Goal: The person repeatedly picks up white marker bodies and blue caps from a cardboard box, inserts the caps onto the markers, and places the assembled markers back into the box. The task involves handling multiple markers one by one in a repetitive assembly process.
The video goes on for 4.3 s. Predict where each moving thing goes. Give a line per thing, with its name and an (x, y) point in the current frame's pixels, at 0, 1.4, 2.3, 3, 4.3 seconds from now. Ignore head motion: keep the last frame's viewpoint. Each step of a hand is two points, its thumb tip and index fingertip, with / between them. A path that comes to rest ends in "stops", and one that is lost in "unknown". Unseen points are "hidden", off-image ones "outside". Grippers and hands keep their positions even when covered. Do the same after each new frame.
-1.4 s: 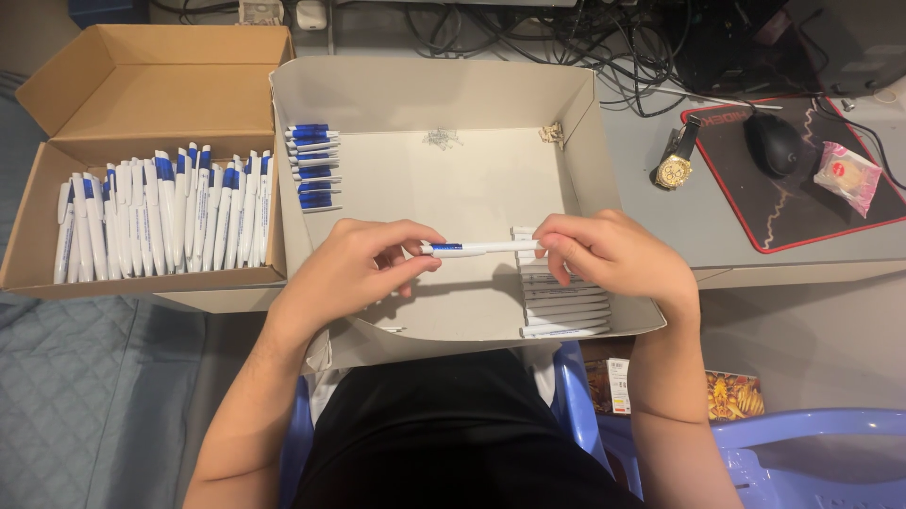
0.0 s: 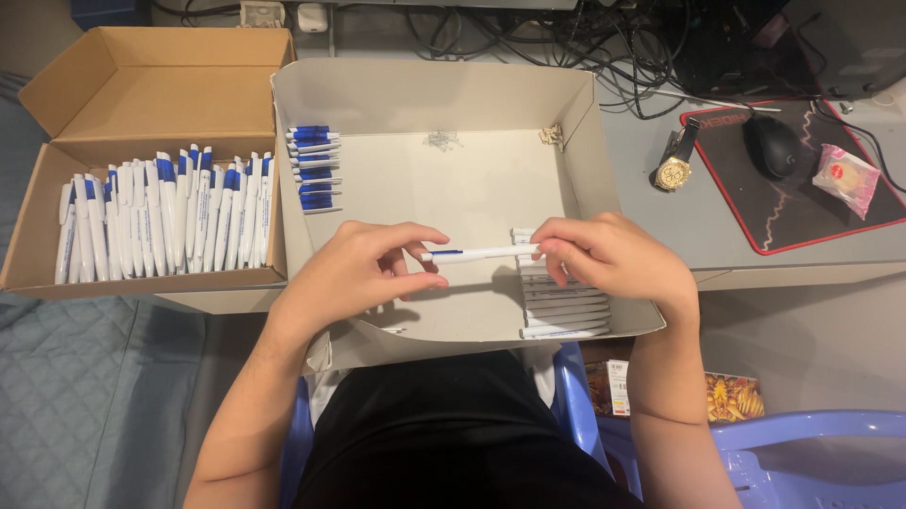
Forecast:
white pen barrel: (501, 252) (507, 254) (504, 253) (507, 248) (513, 228)
blue pen cap with white clip: (443, 256) (448, 258) (445, 257) (446, 256) (513, 109)
left hand: (432, 285)/(443, 247) (430, 258)/(436, 283) (427, 271)/(445, 264) (427, 252)/(426, 289) (495, 101)/(500, 105)
right hand: (548, 242)/(538, 262) (546, 258)/(537, 252) (544, 246)/(536, 258) (548, 256)/(532, 244) (552, 240)/(544, 241)

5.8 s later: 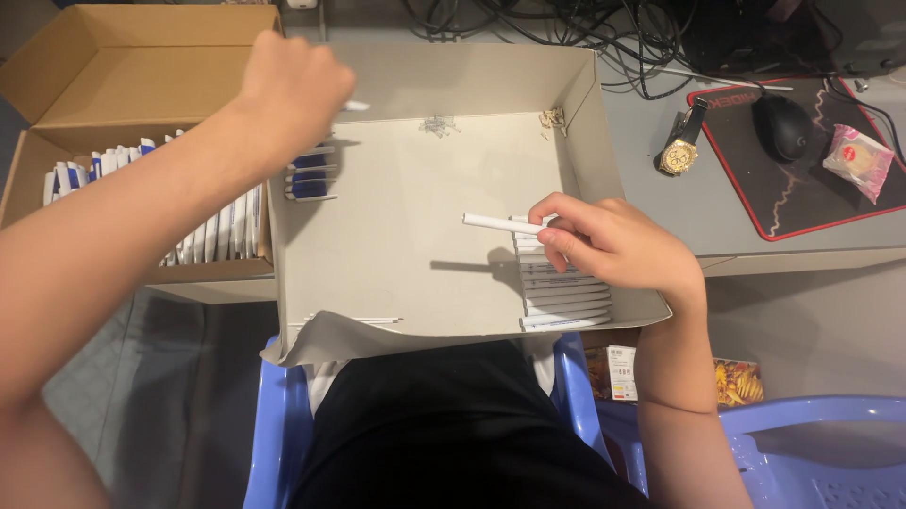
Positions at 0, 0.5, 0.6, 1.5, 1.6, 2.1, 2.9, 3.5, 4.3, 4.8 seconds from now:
white pen barrel: (507, 225) (505, 227) (505, 227) (477, 200) (465, 192) (409, 197) (432, 179) (439, 187) (457, 188) (457, 186)
blue pen cap with white clip: (348, 105) (333, 106) (330, 107) (304, 110) stops
left hand: (298, 100)/(315, 115) (280, 149)/(293, 149) (277, 149)/(291, 155) (435, 197)/(426, 204) (416, 191)/(406, 200) (367, 196)/(374, 202) (388, 193)/(395, 187) (396, 196)/(401, 194) (406, 200)/(423, 190) (408, 206)/(411, 206)
right hand: (546, 235)/(538, 234) (542, 237)/(535, 237) (541, 237)/(535, 236) (521, 197)/(511, 193) (517, 156)/(513, 172) (521, 146)/(529, 139) (505, 176)/(487, 168) (494, 188)/(474, 182) (509, 180)/(506, 198) (492, 175)/(488, 187)

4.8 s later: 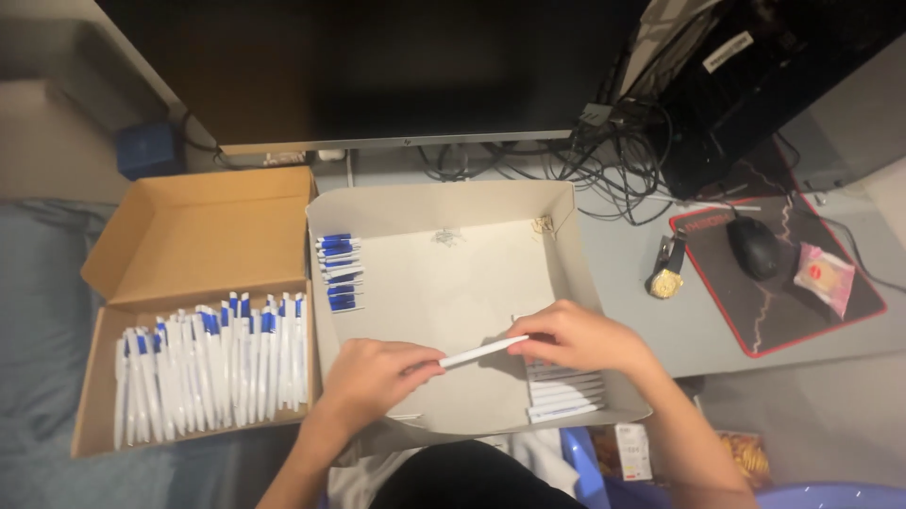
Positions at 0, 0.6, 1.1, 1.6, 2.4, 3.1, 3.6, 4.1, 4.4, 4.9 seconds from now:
white pen barrel: (480, 352) (469, 389) (472, 408) (492, 437) (497, 395) (503, 408) (517, 391) (520, 340) (503, 276) hidden
thin white ink refill: hidden hidden hidden hidden (453, 382) (462, 388) (452, 390) (429, 399) (418, 431) (393, 440)
left hand: (438, 370)/(440, 364) (415, 404)/(419, 391) (425, 423)/(427, 413) (446, 449)/(447, 441) (458, 397)/(460, 381) (464, 391)/(469, 389) (424, 402)/(425, 406) (389, 409)/(384, 414) (376, 417)/(374, 420) (365, 424)/(365, 433)
right hand: (511, 350)/(506, 354) (494, 395)/(492, 397) (501, 408)/(483, 406) (511, 440)/(499, 437) (517, 381)/(507, 375) (496, 395)/(486, 388) (491, 381)/(494, 382) (495, 331)/(492, 331) (487, 268)/(479, 263) (472, 247)/(460, 243)

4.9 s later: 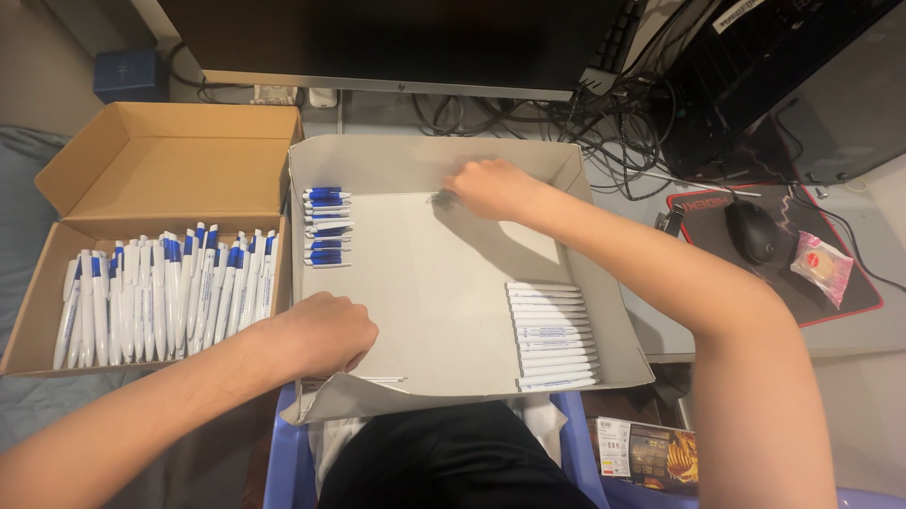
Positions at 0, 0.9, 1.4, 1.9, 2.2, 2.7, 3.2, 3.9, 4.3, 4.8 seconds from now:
white pen with blue cap: hidden hidden hidden hidden (262, 282) (255, 283) (252, 280) (248, 262) (330, 268) (443, 325)
left hand: (337, 358)/(335, 365) (252, 269)/(243, 257) (263, 291)/(244, 290) (264, 300)/(253, 308) (247, 313)/(257, 330) (259, 323)/(267, 310) (261, 304)/(268, 280) (239, 301)/(234, 260) (296, 322)/(316, 286) (403, 333)/(418, 324)
right hand: (468, 191)/(455, 188) (507, 235)/(498, 240) (511, 272)/(512, 271) (511, 286)/(510, 281) (518, 296)/(511, 281) (519, 302)/(513, 284) (554, 297)/(516, 291) (567, 315)/(522, 306) (569, 312)/(528, 299) (529, 351)/(512, 330)

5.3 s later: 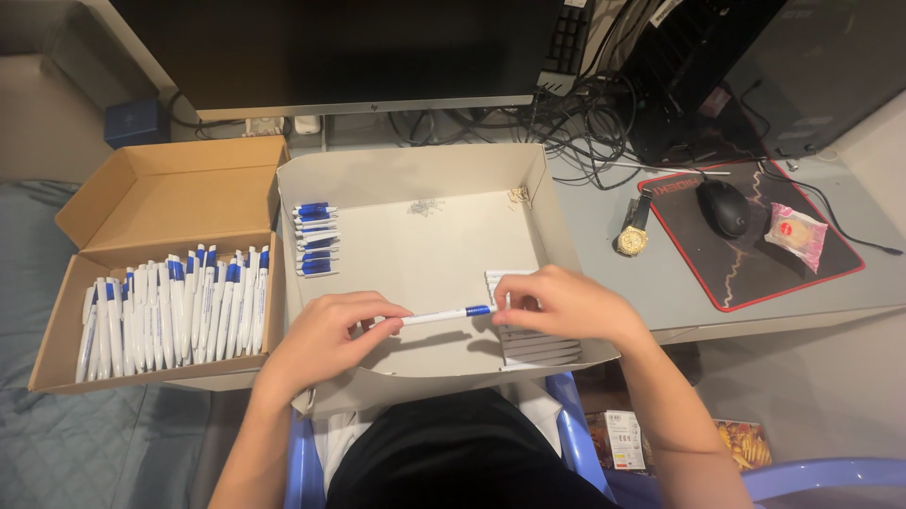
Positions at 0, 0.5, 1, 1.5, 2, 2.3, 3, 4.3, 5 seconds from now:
white pen with blue cap: (436, 317) (449, 315) (446, 315) (461, 314) (457, 298) (457, 304) (454, 319) (454, 313) (460, 316)
left hand: (397, 322)/(412, 321) (407, 324)/(422, 317) (407, 327)/(410, 317) (464, 324)/(456, 319) (455, 306)/(465, 297) (411, 326)/(425, 307) (409, 338)/(420, 321) (408, 333)/(422, 319) (407, 324)/(422, 330)
right hand: (502, 317)/(502, 314) (504, 308)/(504, 316) (506, 303)/(505, 318) (505, 304)/(506, 319) (498, 314)/(504, 315) (512, 301)/(509, 320) (506, 305)/(510, 328) (507, 306)/(509, 322) (506, 315)/(500, 312)

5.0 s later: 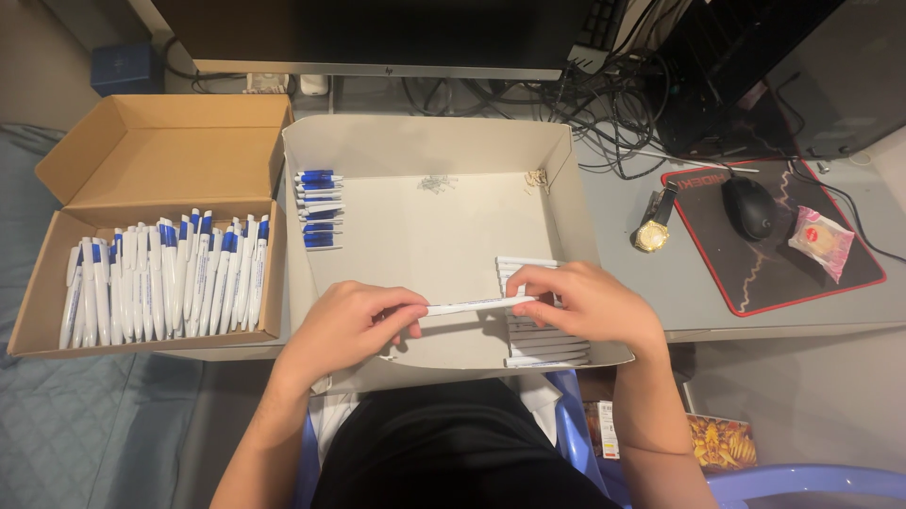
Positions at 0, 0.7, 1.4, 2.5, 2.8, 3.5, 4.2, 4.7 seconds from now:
right hand: (520, 307)/(514, 303) (525, 292)/(522, 312) stops

